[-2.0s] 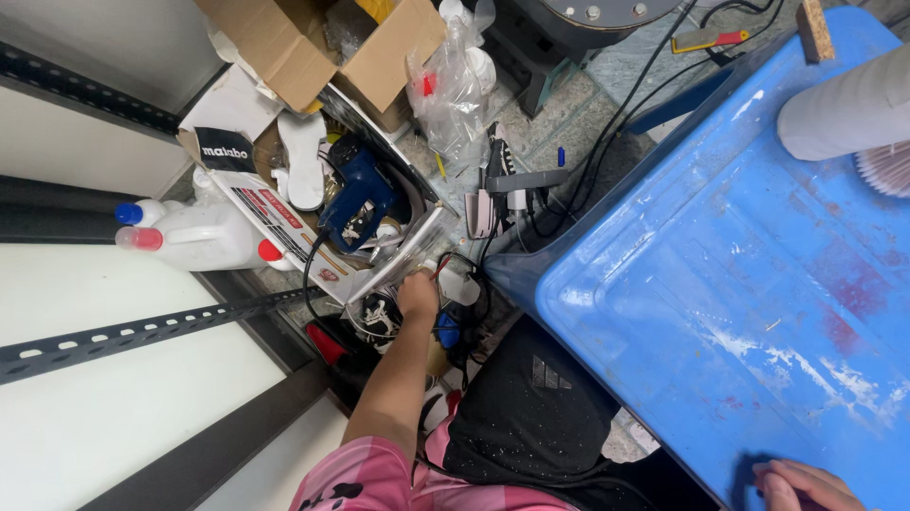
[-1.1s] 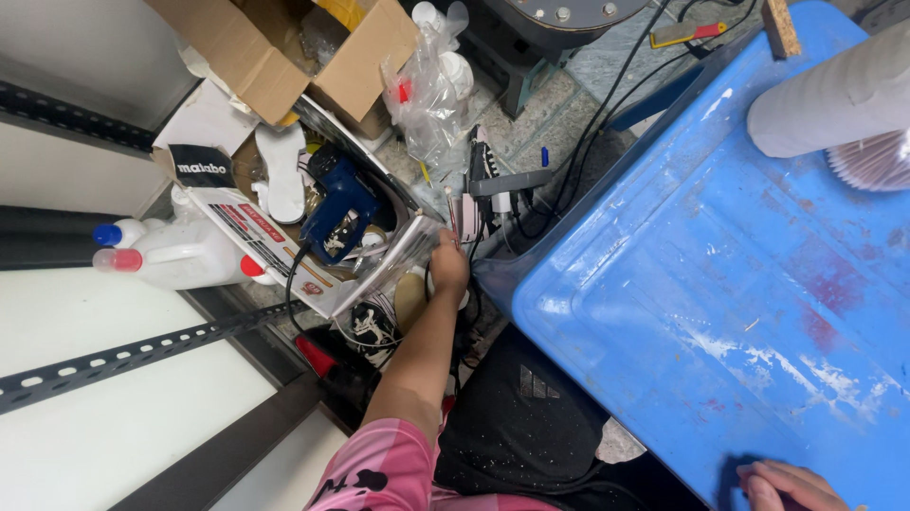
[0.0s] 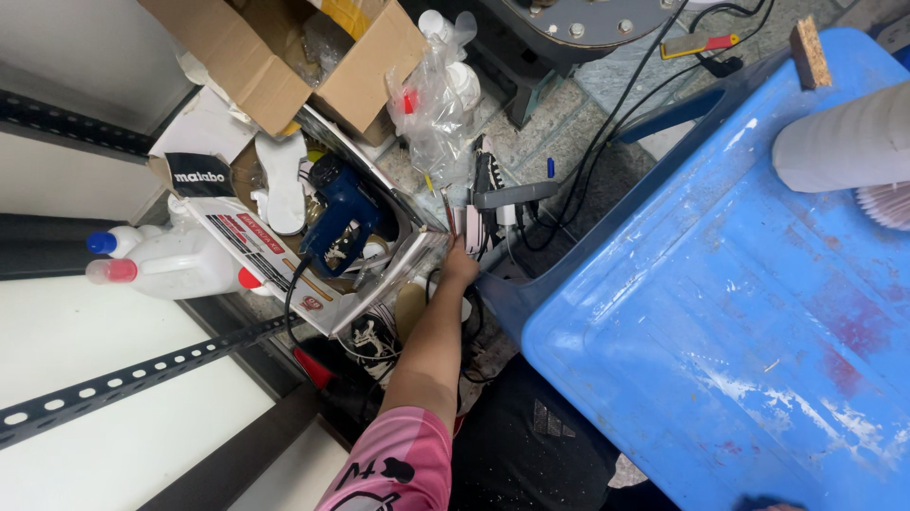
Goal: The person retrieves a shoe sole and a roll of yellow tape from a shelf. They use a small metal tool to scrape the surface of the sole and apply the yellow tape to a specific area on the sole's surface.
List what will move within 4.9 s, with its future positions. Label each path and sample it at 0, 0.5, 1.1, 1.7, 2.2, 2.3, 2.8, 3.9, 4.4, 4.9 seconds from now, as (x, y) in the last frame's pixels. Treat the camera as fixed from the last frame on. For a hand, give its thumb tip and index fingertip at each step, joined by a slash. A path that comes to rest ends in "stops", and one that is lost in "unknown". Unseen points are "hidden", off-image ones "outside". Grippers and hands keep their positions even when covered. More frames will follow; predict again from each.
black canvas sneaker with peeling pink sole: (481, 196) (480, 191) (479, 183) (537, 292) outside outside outside outside outside outside
left hand: (470, 259)/(462, 232) (476, 237)/(469, 223) (475, 219)/(466, 206) (396, 401)/(375, 383) outside outside outside outside outside outside
right hand: (741, 497)/(741, 488) (747, 506)/(747, 496) (747, 502)/(751, 489) outside outside outside outside outside outside outside

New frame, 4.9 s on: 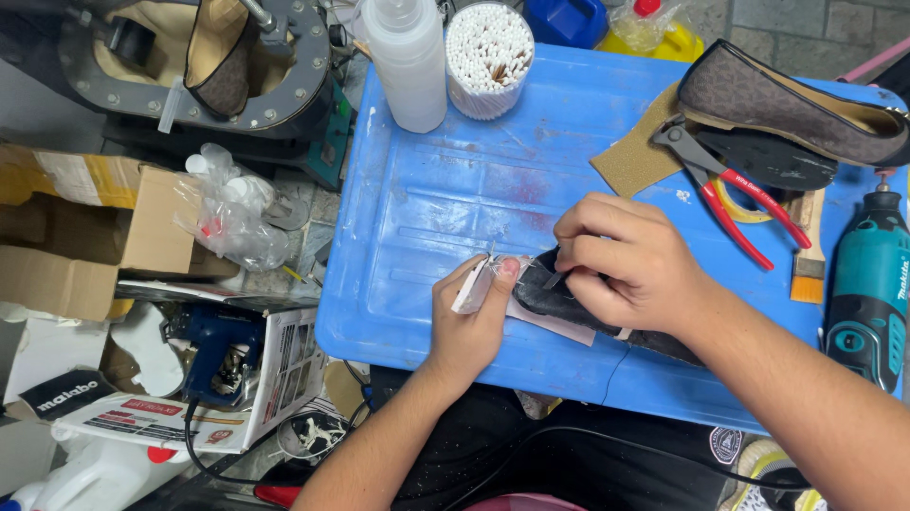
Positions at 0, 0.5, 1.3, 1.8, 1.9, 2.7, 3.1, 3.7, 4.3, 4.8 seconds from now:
black canvas sneaker with peeling pink sole: (562, 298) (564, 308) (565, 304) (566, 305) (566, 302) (499, 297) (425, 281) (202, 291) (223, 343) (223, 343)
black leather loafer with tan sole: (214, 487) (214, 487) (214, 487) (214, 487) (214, 487) (214, 487) (214, 487) (214, 487) (214, 487) (308, 480)
small yellow-handled blade: (557, 275) (532, 276) (545, 264) (554, 256) (555, 253) (592, 235) (515, 226) (264, 316) (302, 286) (326, 262)
left hand: (512, 265)/(522, 267) (505, 265)/(506, 272) (504, 264)/(507, 279) (505, 266)/(508, 277) (505, 267)/(508, 275) (400, 290)/(400, 268) (278, 279)/(286, 263) (204, 359)/(202, 332) (237, 399)/(234, 400) (326, 451)/(304, 449)
right hand: (571, 270)/(569, 266) (563, 293)/(534, 279) (575, 284)/(535, 264) (571, 288)/(533, 271) (573, 284)/(535, 266) (568, 235)/(558, 225) (493, 273)/(493, 238) (258, 367)/(267, 330) (293, 318)/(299, 299) (323, 302)/(318, 279)

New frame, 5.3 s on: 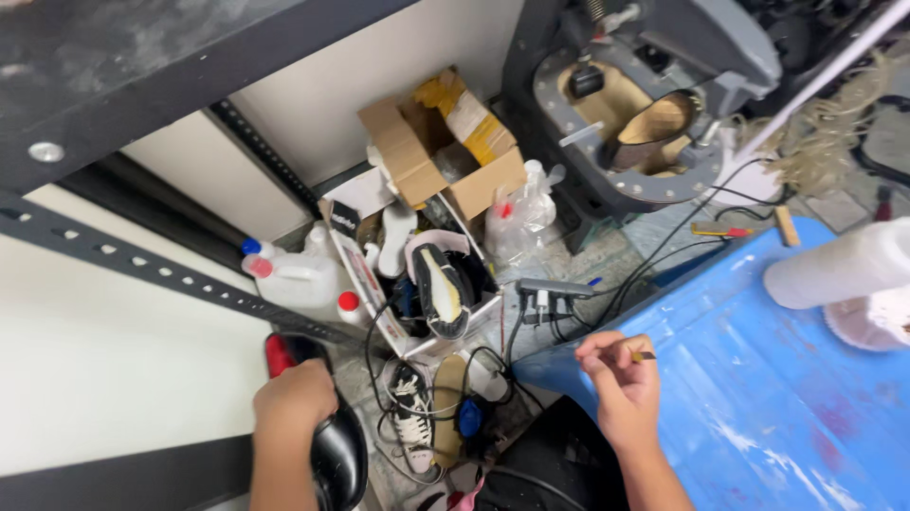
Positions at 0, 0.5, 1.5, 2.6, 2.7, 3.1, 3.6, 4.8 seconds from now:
black leather loafer with tan sole: (320, 426) (632, 474) outside outside outside outside outside outside
small yellow-handled blade: (641, 356) (813, 465) outside outside outside outside outside outside
left hand: (331, 403)/(322, 386) (557, 477)/(551, 439) outside outside outside outside outside outside
right hand: (590, 358)/(620, 359) (736, 469)/(771, 454) outside outside outside outside outside outside

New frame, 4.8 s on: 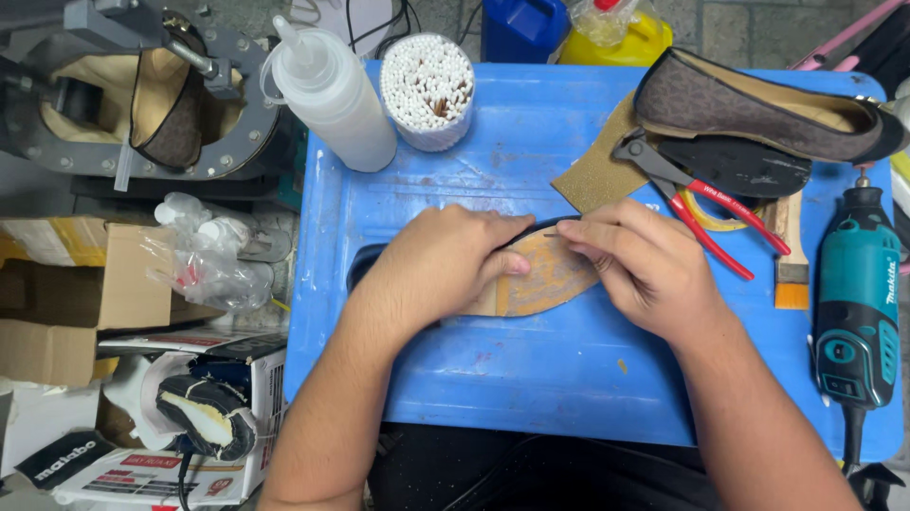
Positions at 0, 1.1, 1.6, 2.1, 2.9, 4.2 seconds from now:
black leather loafer with tan sole: (483, 277) (490, 297) (489, 300) (489, 299) (502, 294) (509, 322)
small yellow-handled blade: (562, 234) (569, 249) (571, 255) (563, 256) hidden (652, 291)
roll of yellow tape: (718, 209) (718, 209) (718, 209) (718, 209) (718, 209) (692, 201)
red-handled end-cutting pliers: (685, 192) (685, 192) (685, 192) (685, 192) (685, 192) (665, 191)
left hand: (528, 271)/(531, 227) (542, 292)/(527, 251) (543, 294)/(524, 250) (543, 293)/(522, 249) (535, 307)/(524, 247) (559, 349)/(557, 268)
right hand: (581, 241)/(568, 224) (564, 274)/(580, 264) (566, 271)/(564, 246) (558, 271)/(553, 251) (585, 244)/(577, 220) (664, 243)/(694, 185)

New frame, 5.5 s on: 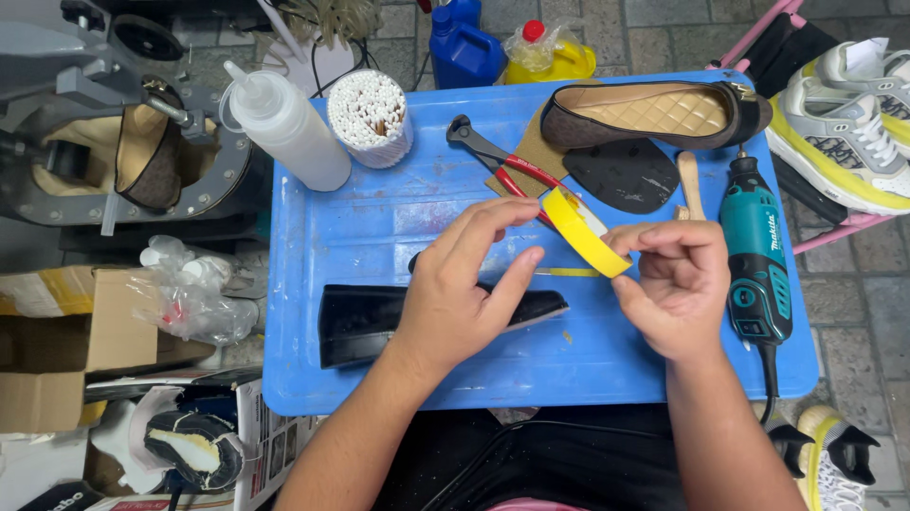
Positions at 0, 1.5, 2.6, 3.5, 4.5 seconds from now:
roll of yellow tape: (584, 233) (608, 266) (609, 279) (622, 295) (632, 276)
left hand: (535, 259)/(529, 218) (586, 251)/(579, 240) (602, 237)/(609, 226) (642, 239)/(642, 213) (634, 286)/(653, 223)
right hand: (614, 281)/(652, 245) (591, 313)/(651, 251) (605, 269)/(598, 246) (634, 271)/(621, 253) (662, 251)/(622, 253)

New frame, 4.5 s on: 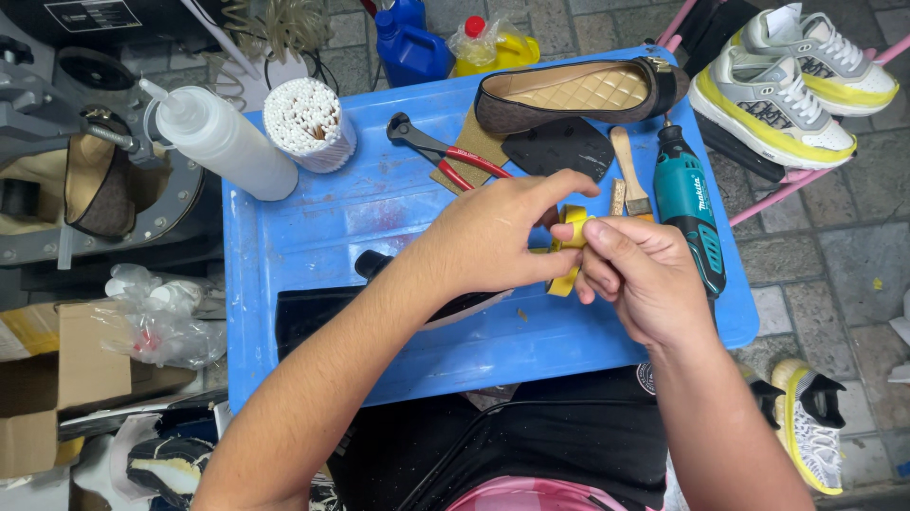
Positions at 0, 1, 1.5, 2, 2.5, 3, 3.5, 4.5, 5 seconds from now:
roll of yellow tape: (567, 253) (576, 163) (566, 157) (596, 233) (570, 231) (593, 267) (570, 304) (488, 176) (529, 284)
left hand: (572, 262)/(585, 199) (593, 188)/(582, 157) (571, 179)/(552, 144) (574, 312)/(540, 265) (551, 314)/(510, 268) (525, 321)/(562, 297) (574, 264)/(592, 221) (460, 144)/(479, 113) (538, 331)/(505, 122)
right hand: (597, 225)/(563, 232) (581, 260)/(560, 256) (574, 260)/(552, 263) (613, 252)/(583, 227) (592, 272)/(571, 243) (627, 255)/(596, 224) (599, 267)/(587, 242) (547, 282)/(521, 268) (581, 263)/(555, 216)

